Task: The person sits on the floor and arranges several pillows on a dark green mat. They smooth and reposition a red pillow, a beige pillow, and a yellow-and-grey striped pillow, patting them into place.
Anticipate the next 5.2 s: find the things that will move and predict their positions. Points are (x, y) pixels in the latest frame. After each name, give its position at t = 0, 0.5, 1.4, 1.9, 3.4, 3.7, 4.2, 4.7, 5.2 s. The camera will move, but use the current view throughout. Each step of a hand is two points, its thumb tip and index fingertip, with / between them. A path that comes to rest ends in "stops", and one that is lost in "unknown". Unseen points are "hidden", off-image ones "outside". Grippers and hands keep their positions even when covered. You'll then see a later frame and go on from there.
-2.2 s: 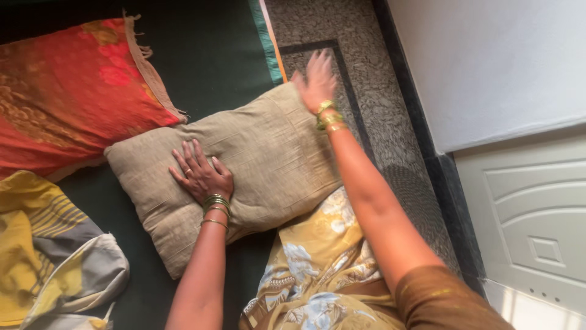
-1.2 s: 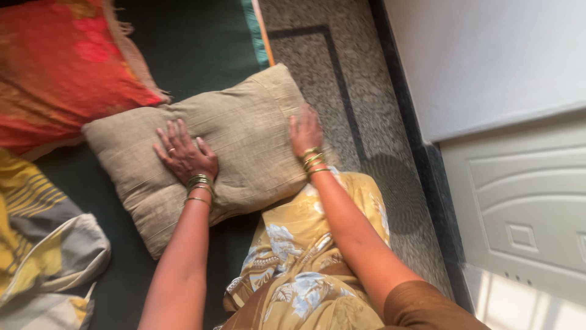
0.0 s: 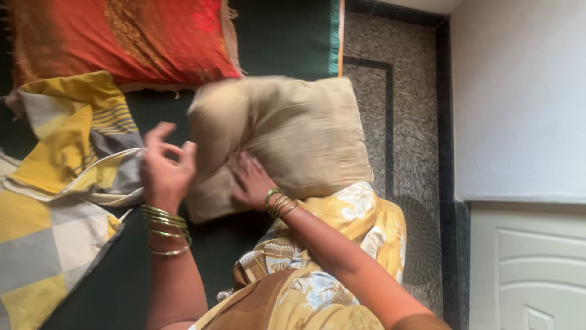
beige pillow: (279, 142) (266, 144) (269, 150) (262, 147) (268, 151) (268, 156) (259, 81) (251, 130) (251, 153)
left hand: (195, 146)/(175, 129) (205, 135)/(177, 121) (199, 134)/(175, 119) (198, 134)/(174, 120) (204, 134)/(170, 126) (212, 135)/(200, 137) (153, 173)/(148, 155) (201, 177)/(175, 174) (149, 192)/(135, 183)
right hand: (230, 183)/(231, 149) (283, 94)/(314, 68) (263, 114)/(275, 89) (286, 130)/(304, 106) (315, 132)/(345, 120) (340, 137)/(348, 137) (368, 114)/(375, 98) (344, 146)/(343, 144) (367, 159)/(368, 150)

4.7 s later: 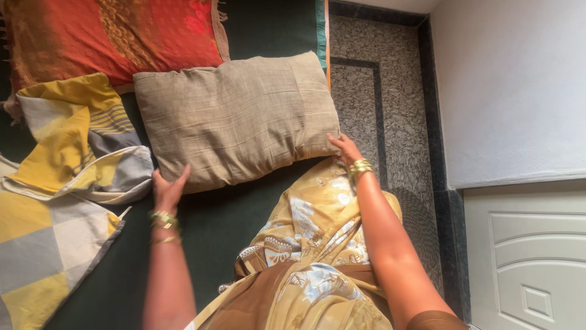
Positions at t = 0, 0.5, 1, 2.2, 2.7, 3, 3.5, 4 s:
beige pillow: (238, 122) (238, 145) (228, 149) (234, 152) (230, 151) (233, 146) (233, 157) (231, 155)
left hand: (189, 170)/(162, 168) (136, 184)/(121, 175) (239, 114)/(214, 87) (249, 131)/(232, 95) (246, 110)/(238, 95) (258, 117)/(248, 98) (286, 115)/(273, 95) (283, 103)/(267, 88)
right hand: (331, 137)/(330, 135) (353, 150)/(354, 141) (301, 136)/(312, 118) (253, 128)/(252, 95) (254, 115)/(253, 100) (259, 125)/(264, 102) (285, 113)/(312, 82) (289, 102)/(319, 80)

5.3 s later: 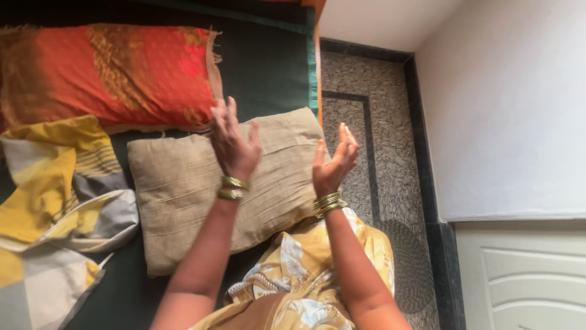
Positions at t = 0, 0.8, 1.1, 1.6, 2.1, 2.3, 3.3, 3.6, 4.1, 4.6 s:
beige pillow: (229, 188) (237, 181) stops
left hand: (259, 127)/(235, 100) (258, 127)/(237, 102) (263, 135)/(250, 118) (255, 135)/(250, 119) (256, 134)/(251, 120) (257, 134)/(252, 119) (256, 132)/(251, 118) (258, 134)/(250, 121) (250, 107)/(236, 89) (270, 176)/(246, 151)
right hand: (317, 142)/(340, 126) (276, 170)/(289, 146) (275, 164)/(289, 138) (272, 128)/(293, 104) (339, 83)/(367, 69) (310, 130)/(322, 109) (319, 131)/(345, 116) (314, 122)/(349, 107) (280, 169)/(291, 147) (280, 174)/(289, 152)

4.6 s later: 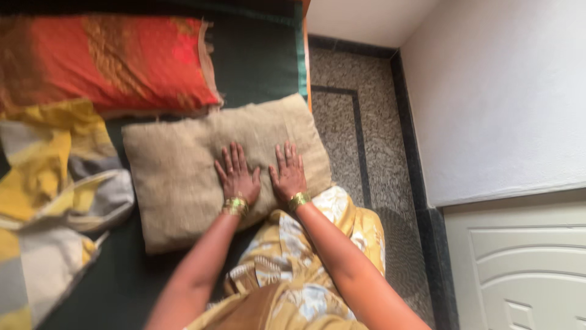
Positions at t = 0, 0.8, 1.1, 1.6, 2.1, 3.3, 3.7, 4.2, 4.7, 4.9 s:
left hand: (260, 169)/(236, 145) (218, 187)/(192, 169) (154, 135)/(103, 117) (176, 158)/(143, 148) (193, 136)/(166, 118) (244, 100)/(214, 79) (259, 131)/(246, 111) (254, 137)/(249, 117) stops
right hand: (270, 167)/(278, 145) (271, 166)/(278, 146) (272, 167)/(279, 147) (274, 167)/(281, 147) (274, 167)/(281, 147) (275, 166)/(281, 146) (275, 148)/(283, 128) (256, 117)/(269, 91) (300, 72)/(328, 55) (278, 117)/(292, 95)

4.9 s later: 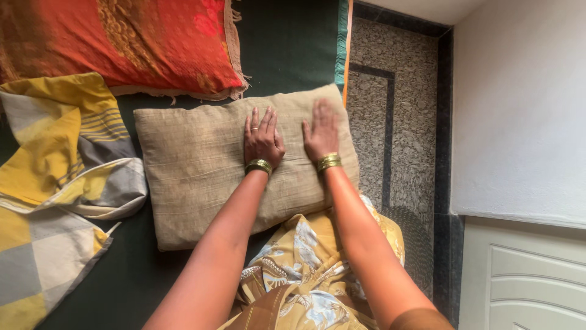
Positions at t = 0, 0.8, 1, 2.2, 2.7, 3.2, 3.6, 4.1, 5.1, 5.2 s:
beige pillow: (245, 165) (246, 166) (245, 168) (251, 164) (249, 164) (251, 163) (255, 166) (256, 164) (256, 172) (258, 177)
left hand: (276, 133)/(275, 113) (276, 138)/(273, 116) (276, 137)/(274, 115) (277, 162)/(274, 137) (300, 168)/(280, 122) (275, 156)/(254, 128) (224, 180)/(199, 152) (179, 99)/(134, 73) (198, 137)/(173, 120) (199, 137)/(174, 120)
right hand: (308, 112)/(328, 90) (321, 138)/(341, 124) (372, 111)/(394, 105) (286, 165)/(299, 142) (293, 169)/(300, 146) (293, 168)/(299, 147) (294, 167)/(299, 146) (294, 168)/(300, 147) (229, 154)/(230, 126) (231, 146)/(232, 121)

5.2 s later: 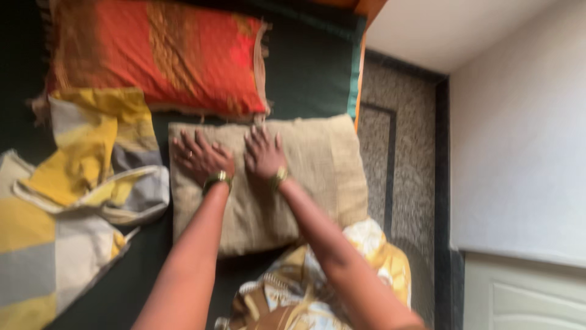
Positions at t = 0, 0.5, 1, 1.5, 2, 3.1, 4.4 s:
beige pillow: (267, 183) (265, 175) (261, 176) (257, 174) (257, 171) (263, 176) (268, 166)
left hand: (216, 144)/(194, 127) (215, 141)/(195, 125) (214, 142)/(195, 125) (213, 142)/(195, 126) (215, 142)/(197, 127) (235, 155)/(201, 124) (239, 143)/(213, 117)
right hand: (244, 154)/(246, 131) (278, 146)/(291, 123) (349, 91)/(388, 84) (332, 99)/(354, 85) (335, 140)/(351, 126) (361, 130)/(394, 114) (329, 174)/(344, 159)

